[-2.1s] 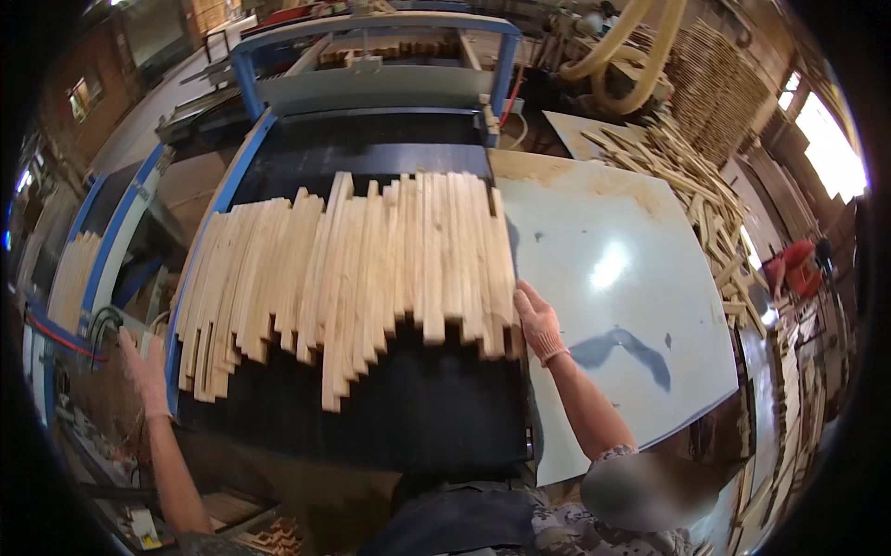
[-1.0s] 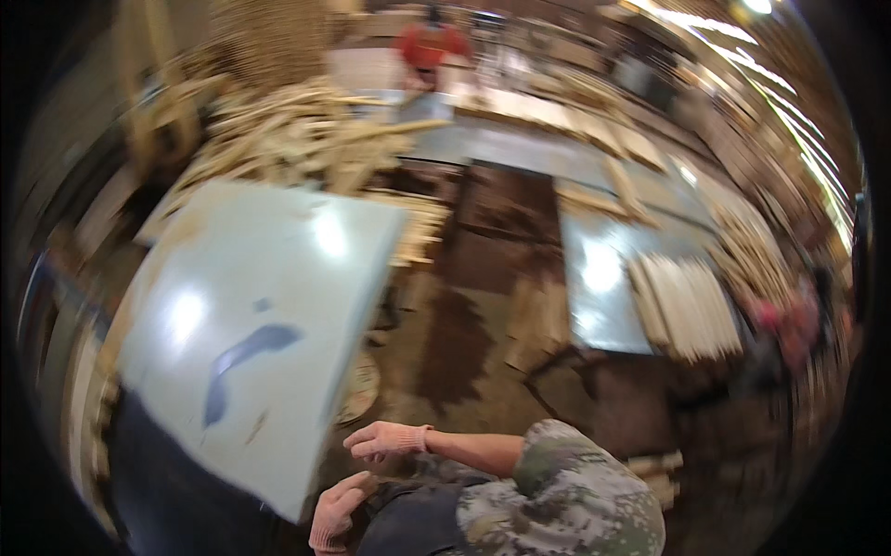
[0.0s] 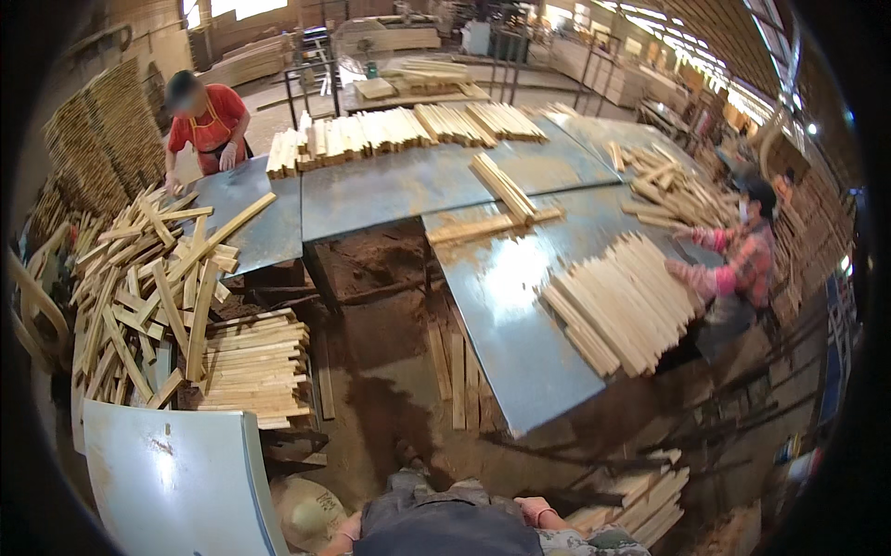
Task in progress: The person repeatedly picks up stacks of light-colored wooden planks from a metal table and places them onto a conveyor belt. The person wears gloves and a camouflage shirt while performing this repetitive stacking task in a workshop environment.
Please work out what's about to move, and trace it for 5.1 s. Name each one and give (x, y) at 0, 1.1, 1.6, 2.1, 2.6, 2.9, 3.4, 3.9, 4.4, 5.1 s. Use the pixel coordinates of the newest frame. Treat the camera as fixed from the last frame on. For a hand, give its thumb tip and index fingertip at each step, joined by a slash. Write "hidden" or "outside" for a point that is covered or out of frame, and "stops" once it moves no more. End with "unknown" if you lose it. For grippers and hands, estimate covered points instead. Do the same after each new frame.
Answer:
batch of light wooden planks: (373, 132) (373, 132) (373, 132) (373, 132) (373, 132) (382, 132) (389, 132) (391, 134) (398, 168) (399, 167)
left hand: (364, 509)/(368, 516) (319, 358)/(320, 364) (328, 236)/(328, 244) (354, 185)/(340, 194) (363, 164)/(346, 169) (363, 163)/(345, 169) (363, 167)/(345, 169) (361, 171)/(350, 172) (370, 215)/(355, 219) (361, 181)/(356, 190)
right hand: (513, 503)/(512, 507) (426, 298)/(428, 300) (404, 238)/(406, 241) (414, 185)/(418, 191) (429, 152)/(442, 145) (433, 153)/(440, 149) (432, 151)/(439, 151) (435, 158)/(441, 158) (454, 196)/(459, 199) (443, 171)/(447, 178)

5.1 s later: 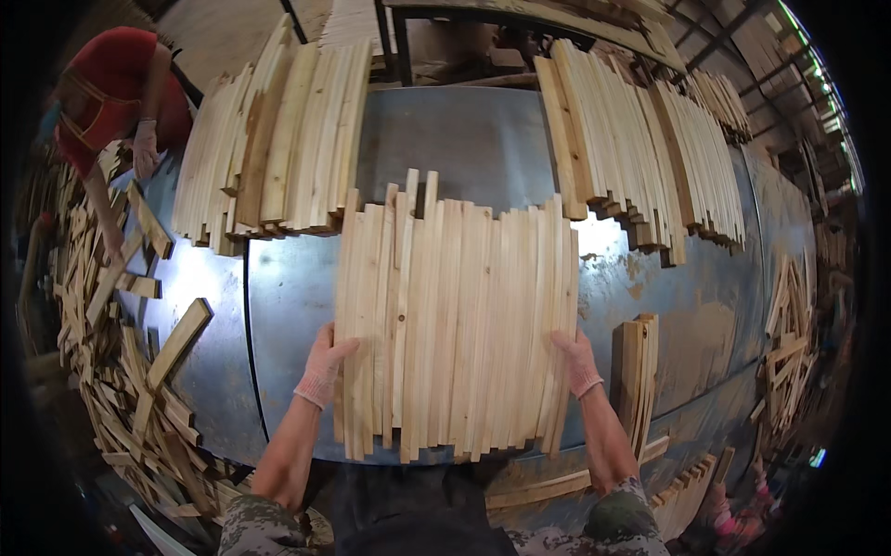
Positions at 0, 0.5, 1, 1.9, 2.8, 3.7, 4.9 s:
batch of light wooden planks: (457, 328) (428, 381) (252, 467) outside outside outside outside
left hand: (359, 340)/(353, 324) (353, 402)/(355, 376) (251, 534)/(233, 501) outside outside outside outside
right hand: (556, 334)/(558, 319) (556, 385)/(547, 368) (374, 438)/(373, 421) outside outside unknown

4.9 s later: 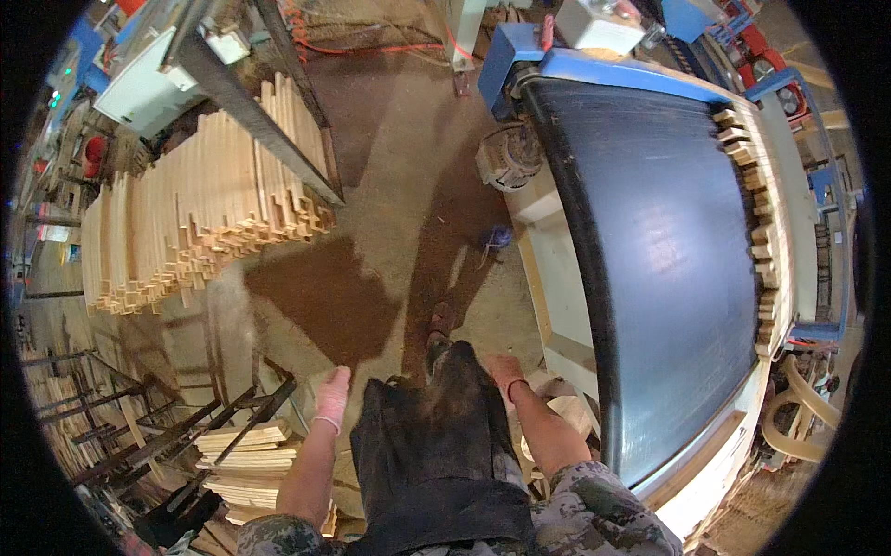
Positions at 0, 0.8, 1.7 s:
blue water bottle: (497, 239) (497, 239) (375, 311)
left hand: (347, 369)/(350, 371) (419, 338)/(408, 325) (338, 293)/(379, 293)
right hand: (486, 359)/(493, 369) (491, 261)/(497, 260) (401, 340)/(393, 349)

